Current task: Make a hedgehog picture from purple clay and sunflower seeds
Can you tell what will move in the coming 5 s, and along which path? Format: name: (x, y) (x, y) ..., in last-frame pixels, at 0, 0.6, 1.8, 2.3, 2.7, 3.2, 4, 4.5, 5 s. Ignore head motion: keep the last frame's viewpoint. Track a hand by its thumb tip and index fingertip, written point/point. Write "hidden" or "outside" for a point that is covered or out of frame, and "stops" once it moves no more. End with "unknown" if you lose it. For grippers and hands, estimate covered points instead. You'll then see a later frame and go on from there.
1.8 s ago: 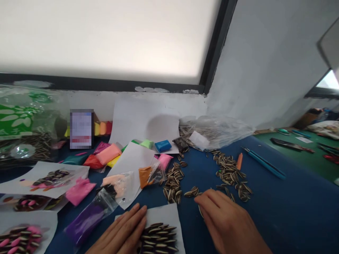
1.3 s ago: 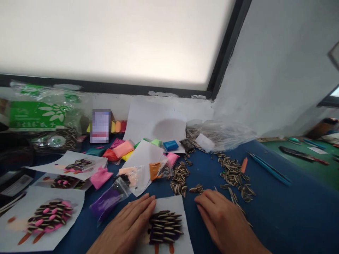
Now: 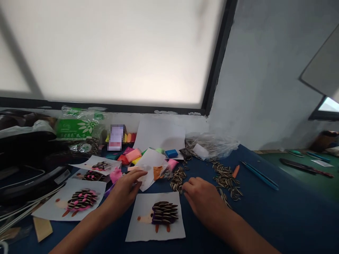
small white paper sheets: (150, 163) (150, 163) (150, 163) (150, 163) (150, 163) (152, 166) (151, 162) (144, 153) (144, 153)
bag of black clay: hidden hidden hidden hidden hidden (141, 177) (143, 164) (156, 166) (151, 163)
left hand: (141, 179)/(148, 173) (148, 179)/(157, 165) (156, 178)/(157, 162) (136, 166)/(142, 158) (145, 173)/(144, 166) (146, 157)/(149, 168) (145, 162)/(144, 160) (152, 150)/(150, 146) (142, 177)/(155, 173)
right hand: (189, 191)/(186, 197) (188, 189)/(187, 197) (192, 195)/(188, 200) (193, 196)/(187, 200) (193, 196)/(187, 199) (194, 196)/(187, 199) (194, 195)/(186, 198) (195, 196)/(187, 200) (192, 193)/(185, 198)

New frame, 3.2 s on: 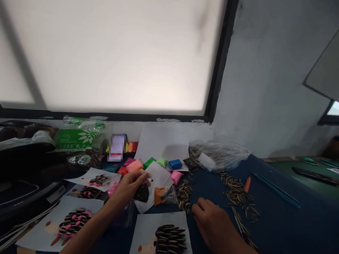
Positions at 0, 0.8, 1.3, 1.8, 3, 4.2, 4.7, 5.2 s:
bag of pink clay: (113, 189) (113, 189) (113, 189) (113, 189) hidden outside (175, 241) (173, 244)
small white paper sheets: (155, 181) (153, 176) (145, 165) stops
bag of black clay: (142, 193) (144, 177) (159, 179) (153, 175) (150, 182) stops
left hand: (148, 170)/(151, 181) (146, 174)/(145, 173) (154, 161)/(152, 156) (143, 192)/(158, 186) (133, 181)/(133, 172) (181, 232)/(176, 246) (185, 230)/(180, 226) unknown
right hand: (202, 216)/(194, 219) (202, 214)/(193, 218) (203, 215)/(195, 220) (199, 212)/(193, 218) (199, 216)/(193, 224) (181, 230)/outside (182, 231)/(178, 235) (186, 232)/(190, 230)

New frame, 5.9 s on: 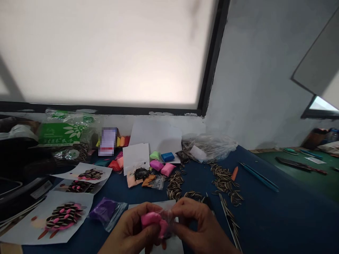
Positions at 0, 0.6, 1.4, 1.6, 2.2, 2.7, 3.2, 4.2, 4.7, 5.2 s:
bag of pink clay: (156, 222) (155, 224) (151, 225) (142, 206) (137, 200) (141, 205) (135, 199) (136, 199) (133, 194) (131, 184)
left hand: (167, 221)/(166, 220) (168, 224)/(166, 223) (175, 225)/(162, 227) (156, 205)/(152, 200) (147, 192)/(142, 206) (147, 196)/(142, 213) (142, 190)/(138, 206) (143, 191)/(142, 201) (140, 187)/(139, 195) (133, 192)/(140, 181)
right hand: (165, 223)/(160, 231) (163, 234)/(163, 238) (172, 231)/(170, 237) (179, 203)/(179, 210) (176, 200)/(176, 206) (180, 202)/(172, 209) (181, 204)/(179, 211) (180, 194)/(174, 196) (182, 214)/(181, 220) (185, 194)/(178, 201)

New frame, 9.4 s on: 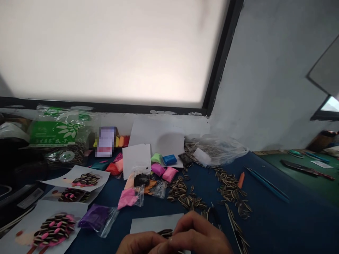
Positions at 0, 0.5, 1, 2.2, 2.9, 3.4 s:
small piece of pink clay: hidden (178, 229) (174, 228) (164, 236) stops

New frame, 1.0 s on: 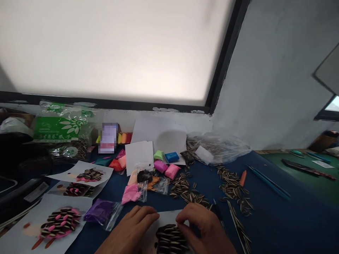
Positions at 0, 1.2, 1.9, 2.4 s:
small piece of pink clay: (177, 224) (168, 231) stops
left hand: (134, 252)/(162, 221) (139, 242)/(162, 225) (142, 246)/(163, 225) (141, 245)/(162, 226)
right hand: (183, 221)/(178, 228) (176, 229)/(170, 232) (177, 230)/(166, 234) (180, 229)/(169, 233)

